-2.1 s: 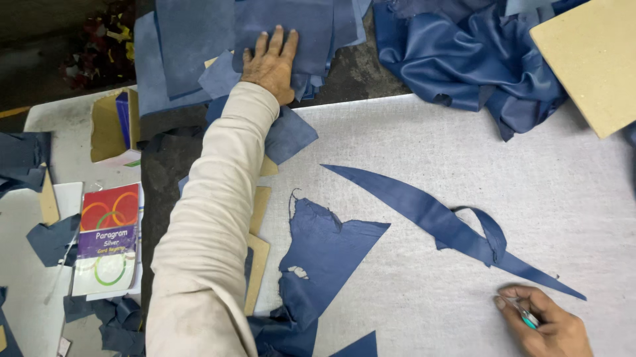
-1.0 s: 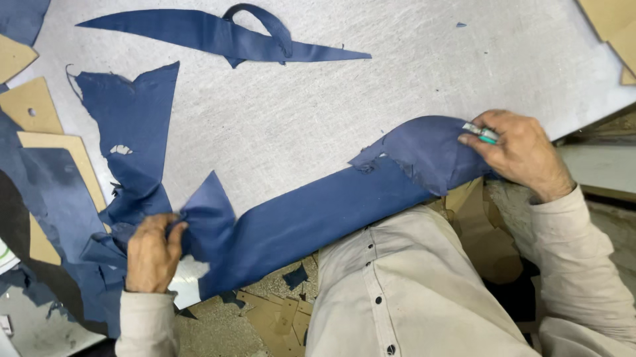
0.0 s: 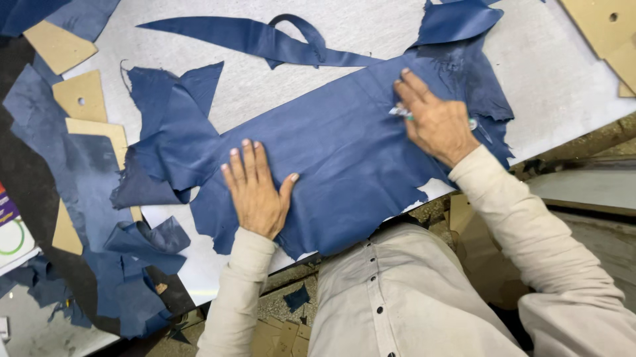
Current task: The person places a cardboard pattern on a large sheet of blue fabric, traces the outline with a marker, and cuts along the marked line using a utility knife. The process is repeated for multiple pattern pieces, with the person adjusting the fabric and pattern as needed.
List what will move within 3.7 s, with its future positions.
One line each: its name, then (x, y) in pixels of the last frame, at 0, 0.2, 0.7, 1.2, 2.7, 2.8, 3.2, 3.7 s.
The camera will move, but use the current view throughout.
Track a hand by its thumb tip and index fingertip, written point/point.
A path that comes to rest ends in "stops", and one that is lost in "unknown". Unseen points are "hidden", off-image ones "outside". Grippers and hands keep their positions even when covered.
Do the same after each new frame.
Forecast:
large blue leather sheet: (333, 154) (366, 146) (368, 141) (362, 141) (399, 93) stops
teal-handled utility knife: (422, 117) (501, 53) (587, 2) (579, 32) outside outside outside (488, 5)
left hand: (295, 174)/(254, 142) (305, 175)/(256, 139) (500, 142)/(476, 75) (480, 127)/(443, 70) unknown
right hand: (407, 107)/(403, 86) (500, 45)/(503, 37) (580, 1)/outside (571, 25)/(585, 23) outside outside outside (453, 2)/outside

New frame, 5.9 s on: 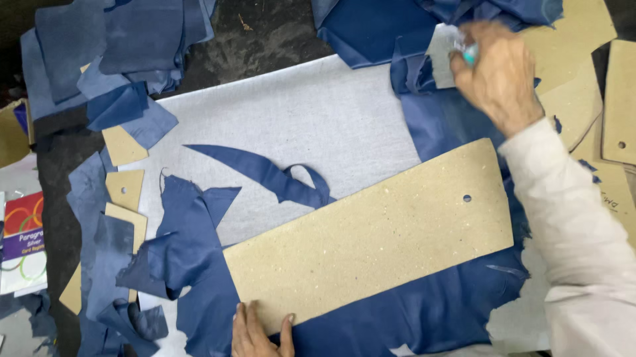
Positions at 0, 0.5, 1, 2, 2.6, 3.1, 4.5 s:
large blue leather sheet: (397, 312) (352, 343) (352, 343) (352, 343) (362, 353) (342, 342) (342, 331)
long tapered cardboard pattern: (378, 236) (372, 237) (364, 264) (332, 265) (337, 272) (334, 265) (310, 256)
teal-handled utility knife: (467, 52) (498, 205) (522, 325) (565, 301) (555, 206) (535, 290) (518, 252)
left hand: (289, 316)/(251, 304) (262, 323)/(235, 310) (216, 332)/(212, 312) (208, 333)/(210, 323) (207, 334)/(210, 321) (197, 333)/(197, 319) (215, 315)/(214, 299)

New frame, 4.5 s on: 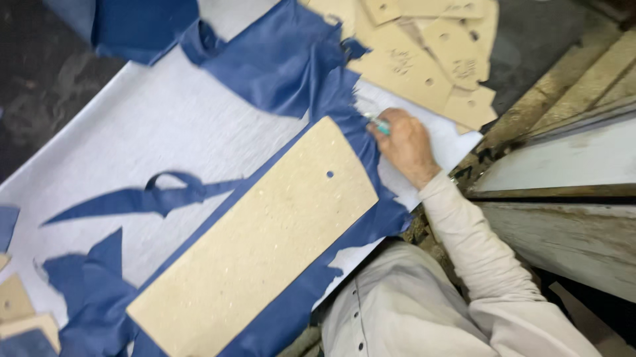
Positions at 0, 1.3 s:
long tapered cardboard pattern: (260, 243) (288, 247)
left hand: (211, 351)/(200, 341) outside

